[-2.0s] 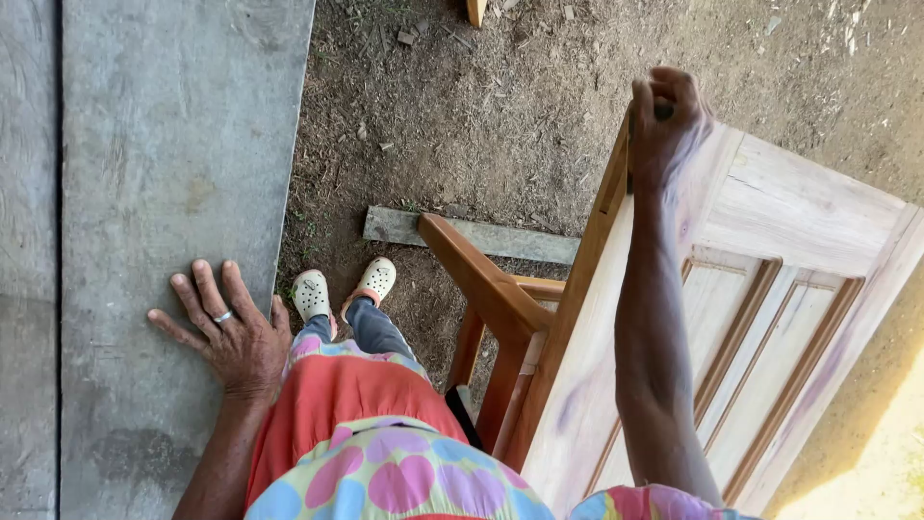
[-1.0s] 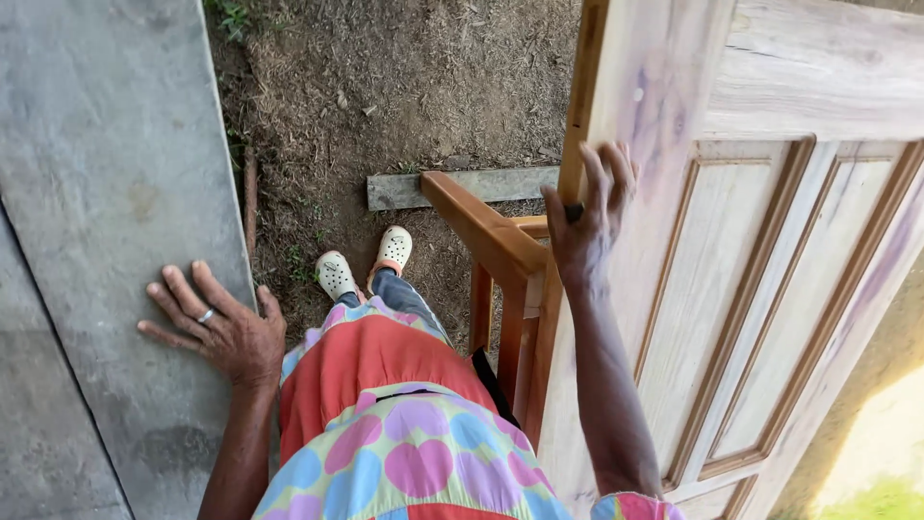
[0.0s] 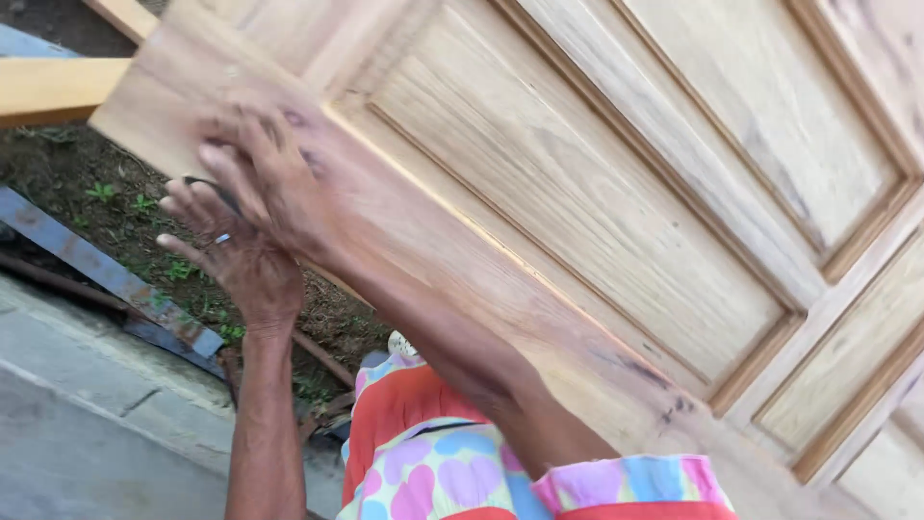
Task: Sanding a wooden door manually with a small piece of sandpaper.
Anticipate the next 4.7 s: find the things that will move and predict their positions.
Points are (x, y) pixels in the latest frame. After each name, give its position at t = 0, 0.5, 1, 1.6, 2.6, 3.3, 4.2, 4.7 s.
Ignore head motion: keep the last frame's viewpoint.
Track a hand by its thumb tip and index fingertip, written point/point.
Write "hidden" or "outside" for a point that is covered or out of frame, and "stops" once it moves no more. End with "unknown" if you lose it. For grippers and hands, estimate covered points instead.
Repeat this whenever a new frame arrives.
small dark piece of sandpaper: (214, 191) (189, 129) (160, 113) (123, 93) (130, 128) (118, 113) (190, 120) (195, 85)
left hand: (273, 224)/(198, 187) (226, 135)/(131, 79) (184, 99)/(95, 47) (132, 59)/(108, 27) (91, 50)/(140, 52) (126, 57)/(168, 69) (163, 22)/(185, 94) outside/(201, 72)
right hand: (214, 163)/(215, 131) (491, 293)/(520, 265) (502, 286)/(543, 273) (502, 283)/(534, 275) (508, 286)/(537, 277) stops

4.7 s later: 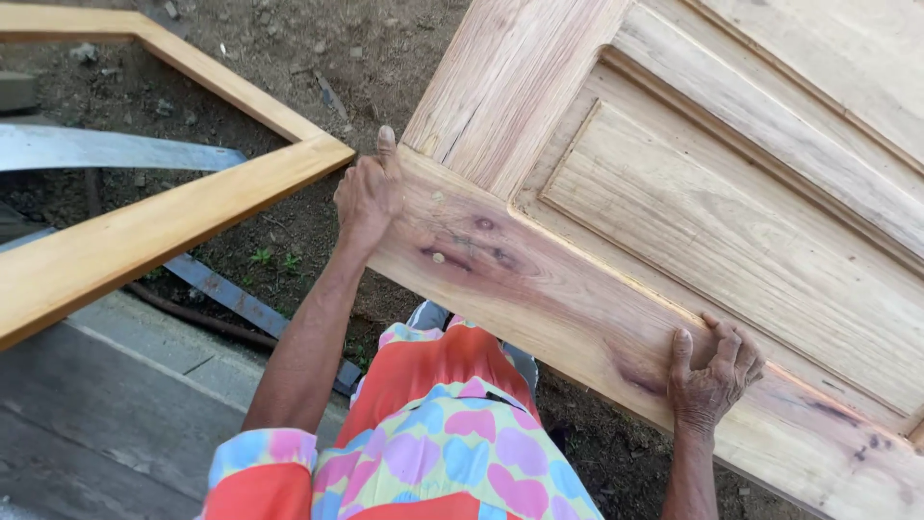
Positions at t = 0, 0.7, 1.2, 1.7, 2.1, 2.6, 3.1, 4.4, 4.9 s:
small dark piece of sandpaper: (390, 207) (398, 168) hidden hidden hidden hidden hidden hidden hidden
left hand: (386, 139)/(385, 192) (388, 93)/(395, 158) (401, 80)/(403, 118) (442, 244)/(379, 185) (429, 132)/(373, 90) (450, 221)/(392, 162) (432, 232)/(387, 178) (410, 188)/(372, 153) (454, 175)/(402, 106)

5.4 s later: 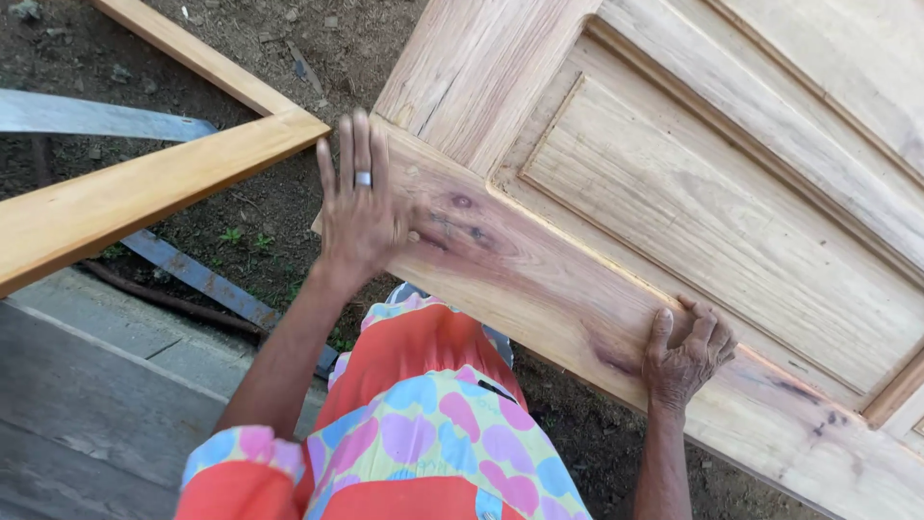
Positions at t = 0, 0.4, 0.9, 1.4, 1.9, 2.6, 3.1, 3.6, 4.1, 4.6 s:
small dark piece of sandpaper: hidden hidden hidden (348, 200) (359, 166) (358, 130) (379, 130) (343, 200) (358, 132) (333, 207)
left hand: (426, 201)/(372, 131) (420, 215)/(357, 135) (396, 135)/(356, 93) (374, 229)/(334, 165) (376, 186)/(353, 129) (368, 147)/(371, 115) (390, 171)/(370, 106) (345, 230)/(337, 183) (367, 135)/(373, 102) (343, 231)/(341, 191)
right hand: (662, 310)/(685, 302) (676, 312)/(692, 306) (679, 312)/(708, 303) (680, 317)/(711, 312) (686, 315)/(717, 312) (674, 312)/(701, 311) (679, 318)/(706, 317) (680, 316)/(699, 314) stops

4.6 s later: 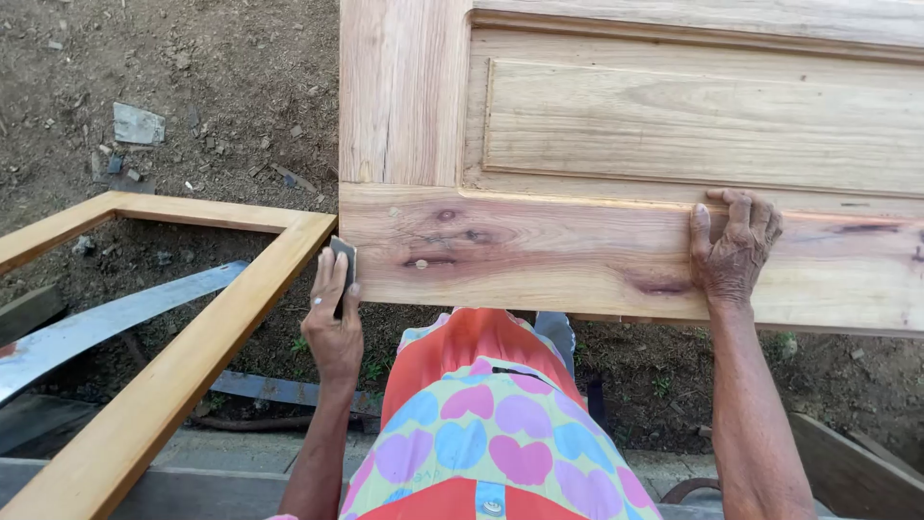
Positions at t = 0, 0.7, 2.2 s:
small dark piece of sandpaper: (342, 269) (351, 248) (344, 210)
left hand: (359, 284)/(342, 253) (368, 269)/(354, 240) (360, 240)/(349, 216)

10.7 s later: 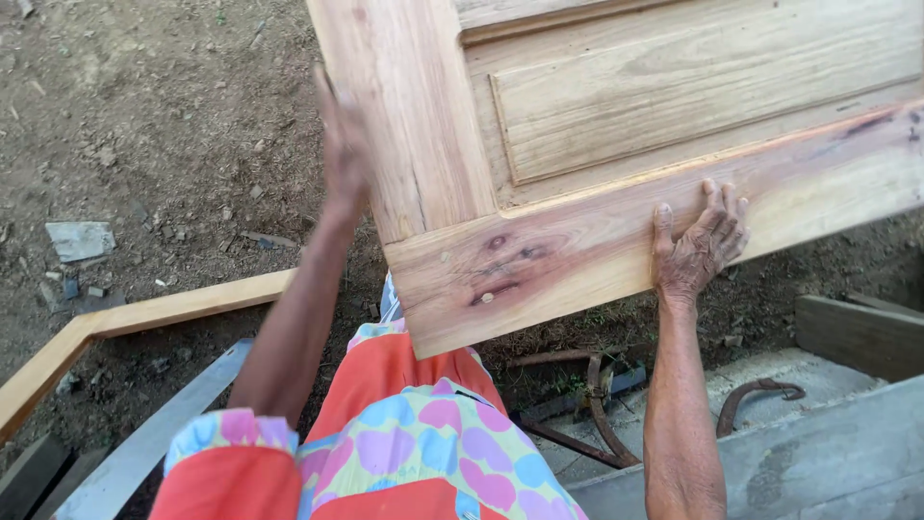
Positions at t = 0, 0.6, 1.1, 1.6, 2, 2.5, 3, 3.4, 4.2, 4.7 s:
small dark piece of sandpaper: hidden (372, 191) (377, 214) (382, 237) (326, 95) (418, 271) (340, 99) (395, 259) (353, 81) (359, 117)
left hand: (353, 110)/(312, 75) (390, 195)/(341, 162) (354, 128)/(325, 97) (409, 242)/(365, 205) (353, 95)/(297, 74) (435, 282)/(394, 235) (355, 97)/(312, 70) (408, 254)/(362, 215) (376, 81)/(310, 48) (345, 91)/(320, 59)
right hand: (657, 202)/(709, 181) (658, 205)/(710, 184) (658, 202)/(709, 181) (658, 208)/(715, 186) (656, 209)/(717, 188) (655, 207)/(711, 185) (659, 208)/(711, 187) (659, 208)/(712, 186) (661, 208)/(712, 185) (427, 96)/(453, 40)

